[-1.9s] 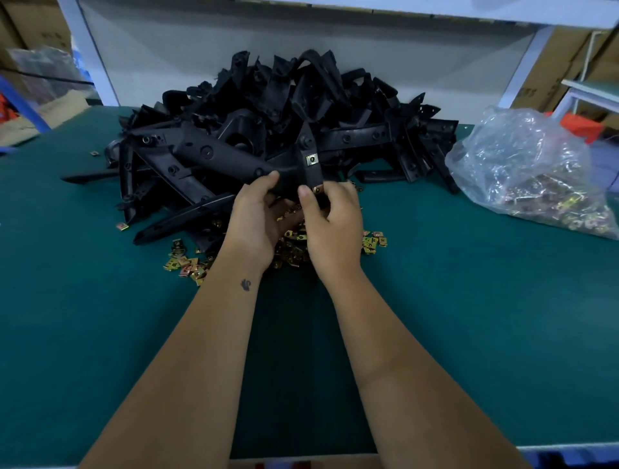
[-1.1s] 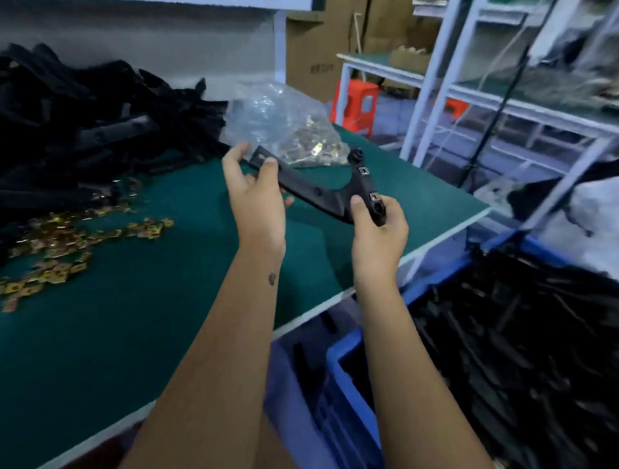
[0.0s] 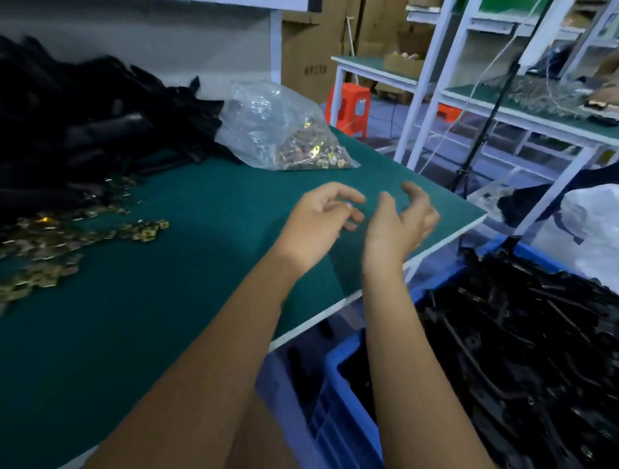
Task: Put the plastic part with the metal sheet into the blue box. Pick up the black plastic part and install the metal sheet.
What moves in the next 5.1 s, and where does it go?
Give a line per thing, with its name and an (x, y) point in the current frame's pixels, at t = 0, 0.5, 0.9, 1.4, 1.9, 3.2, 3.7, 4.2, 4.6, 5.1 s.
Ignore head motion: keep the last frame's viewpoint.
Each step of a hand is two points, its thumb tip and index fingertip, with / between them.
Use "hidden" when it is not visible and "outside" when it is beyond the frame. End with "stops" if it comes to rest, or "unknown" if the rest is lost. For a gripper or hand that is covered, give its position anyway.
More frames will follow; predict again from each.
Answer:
black angled plastic part: hidden outside outside (1, 195) (24, 195) (34, 203) outside outside outside outside
left hand: (342, 211)/(363, 205) (105, 219)/(126, 210) (38, 216)/(47, 201) (16, 213)/outside (10, 195)/outside outside outside outside outside outside
right hand: (385, 196)/(401, 184) (136, 196)/(141, 183) (79, 197)/(60, 168) (50, 208)/(53, 183) (61, 209)/(43, 180) (73, 178)/(67, 184) (93, 184)/(74, 187) (63, 225)/(56, 203) (92, 217)/(66, 204) outside/(2, 257)

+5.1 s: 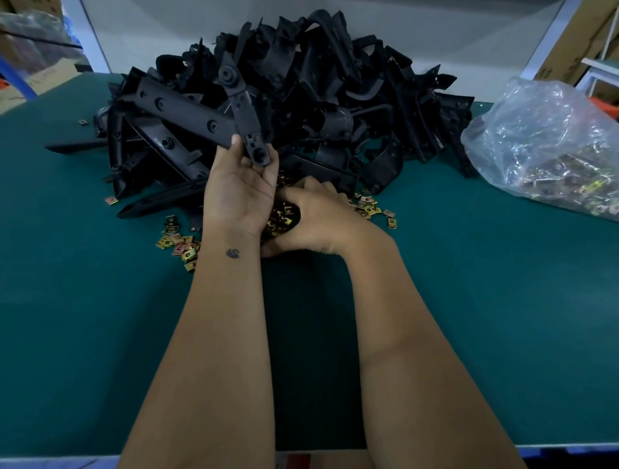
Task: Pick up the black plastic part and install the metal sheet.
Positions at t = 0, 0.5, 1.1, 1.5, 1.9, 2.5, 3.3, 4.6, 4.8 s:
black angled plastic part: (215, 126) (233, 134) (256, 139) (255, 141) (256, 141) (256, 141) (237, 141) (247, 134) (248, 135)
small brass metal clip: hidden hidden (329, 163) (318, 158) (317, 161) (321, 159) (313, 158) (320, 154) (320, 151)
left hand: (243, 136)/(250, 131) (265, 151)/(269, 141) (288, 155)/(287, 147) (288, 156)/(286, 147) (300, 153)/(288, 145) (322, 166)/(279, 144) (306, 162)/(265, 143) (310, 151)/(279, 132) (311, 150)/(280, 132)
right hand: (255, 251)/(266, 204) (305, 202)/(294, 193) (326, 171)/(328, 155) (324, 165)/(319, 155) (328, 158)/(317, 158) (331, 159)/(325, 157) (321, 165)/(313, 160) (325, 162)/(319, 154) (325, 160)/(320, 151)

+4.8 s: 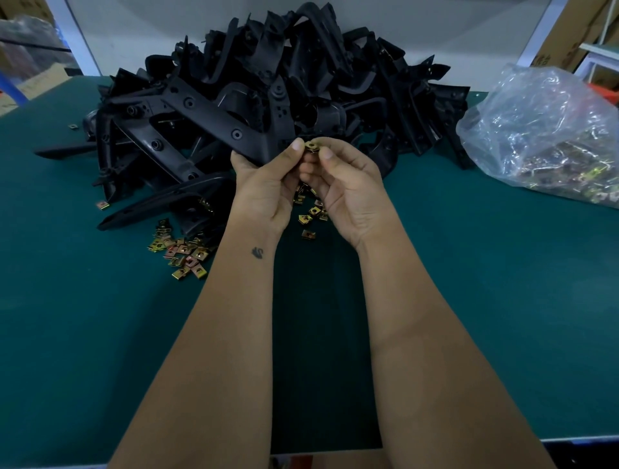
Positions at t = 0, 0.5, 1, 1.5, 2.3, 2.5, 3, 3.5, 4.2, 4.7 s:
black angled plastic part: (237, 133) (226, 127) (232, 120) (228, 122) (229, 132) (210, 123) (214, 120) (228, 130) (204, 130) (240, 135)
small brass metal clip: (311, 147) (305, 152) hidden hidden (292, 149) (350, 159) hidden hidden hidden hidden
small brass metal clip: hidden hidden hidden hidden hidden hidden hidden (308, 155) (300, 161) (324, 135)
left hand: (302, 147)/(270, 129) (300, 147)/(259, 136) (308, 159)/(258, 132) (301, 156)/(255, 133) (287, 143)/(265, 137) (275, 136)/(249, 132) (279, 148)/(252, 137) (288, 153)/(266, 147) (283, 144)/(248, 136) (303, 149)/(281, 144)
right hand: (317, 156)/(311, 148) (311, 161)/(303, 148) (310, 165)/(305, 163) (310, 161)/(303, 158) (302, 152)/(297, 149) (333, 163)/(346, 140) (283, 197)/(293, 193) (317, 159)/(306, 158) (309, 162)/(300, 161) (326, 150)/(323, 140)

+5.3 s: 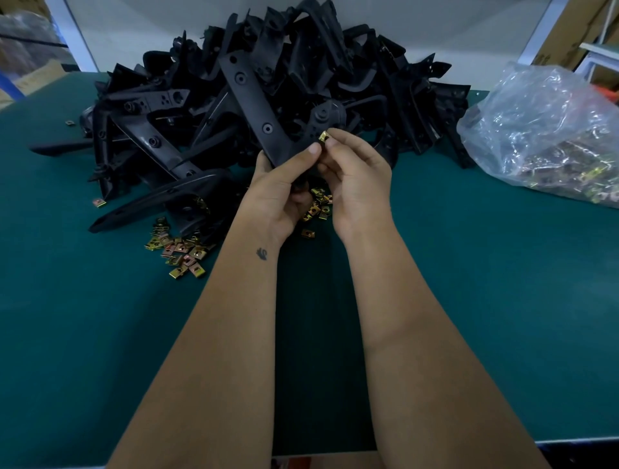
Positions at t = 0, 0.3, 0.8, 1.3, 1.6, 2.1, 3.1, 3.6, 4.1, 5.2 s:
black angled plastic part: (270, 130) (269, 129) (270, 128) (274, 128) (272, 128) (271, 126) (270, 128) (281, 128) (223, 132) (231, 135)
small brass metal clip: (323, 137) (326, 140) (328, 135) hidden hidden hidden (322, 138) (334, 145) (277, 119) (276, 116)
left hand: (318, 149)/(298, 143) (320, 150)/(299, 144) (320, 151)/(300, 141) (325, 155)/(306, 136) (322, 163)/(298, 138) (323, 166)/(300, 139) (328, 157)/(305, 139) (335, 171)/(312, 135) (291, 155)/(259, 139) (287, 147)/(271, 144)
right hand: (322, 148)/(324, 137) (327, 149)/(327, 136) (327, 148)/(328, 136) (323, 145)/(327, 129) (319, 150)/(331, 131) (319, 150)/(324, 135) (336, 136)/(322, 145) (316, 137)/(324, 169) (325, 151)/(310, 151) (311, 154)/(311, 151)

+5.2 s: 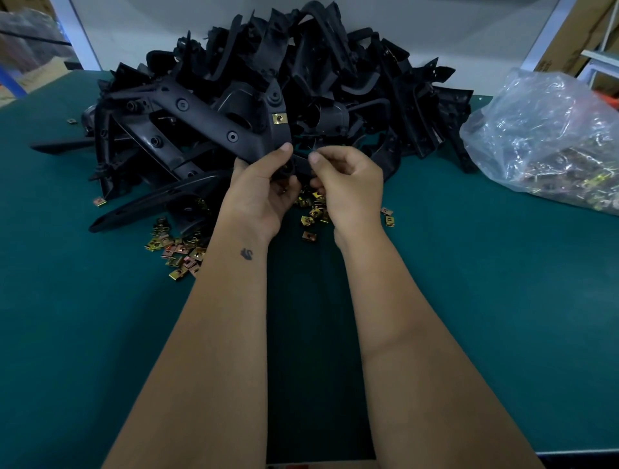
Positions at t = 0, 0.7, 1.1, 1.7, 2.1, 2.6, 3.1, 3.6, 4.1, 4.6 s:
black angled plastic part: (234, 136) (239, 137) (247, 135) (254, 128) (261, 126) (260, 127) (261, 127) (258, 121) (242, 145) (246, 147)
small brass metal clip: (280, 118) (284, 120) (289, 120) (299, 118) (312, 118) (312, 120) (313, 120) (313, 121) (293, 117) (299, 117)
small copper-tinted metal clip: hidden (320, 149) (304, 156) (305, 154) (317, 153) (317, 154) (311, 154) (305, 154) (307, 149) (312, 149)
left hand: (290, 149)/(274, 146) (280, 160)/(287, 150) (284, 158)/(292, 147) (289, 157)/(298, 143) (303, 156)/(301, 133) (306, 160)/(303, 133) (306, 159)/(305, 135) (299, 158)/(299, 138) (292, 165)/(296, 156) (295, 164)/(300, 155)
right hand: (314, 156)/(314, 153) (325, 156)/(322, 148) (304, 166)/(304, 155) (305, 161)/(304, 150) (315, 158)/(320, 143) (314, 160)/(320, 148) (315, 159)/(322, 147) (309, 153)/(318, 139) (287, 154)/(298, 155) (300, 151)/(305, 171)

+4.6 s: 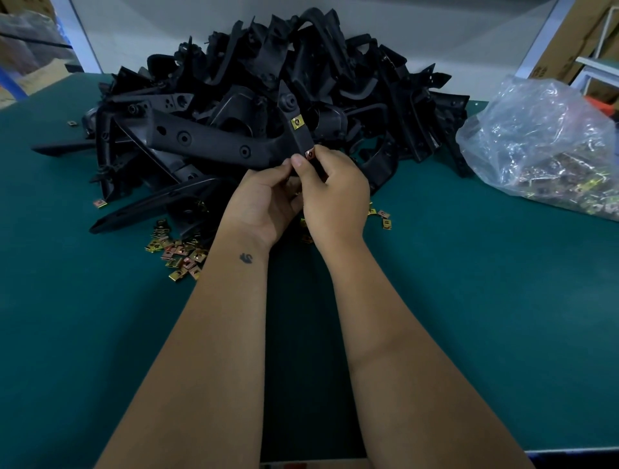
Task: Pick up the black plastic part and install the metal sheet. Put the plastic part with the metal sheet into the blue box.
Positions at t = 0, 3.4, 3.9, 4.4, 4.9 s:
black angled plastic part: hidden (310, 169) (310, 169) (298, 173) (334, 156)
left hand: (293, 168)/(299, 158) (319, 196)/(327, 191) (303, 186)/(314, 190) (307, 184)/(319, 186) (291, 173)/(291, 140)
right hand: (298, 155)/(304, 175) (388, 191)/(376, 174) (332, 179)/(348, 164) (318, 185)/(326, 166) (375, 143)/(371, 148)

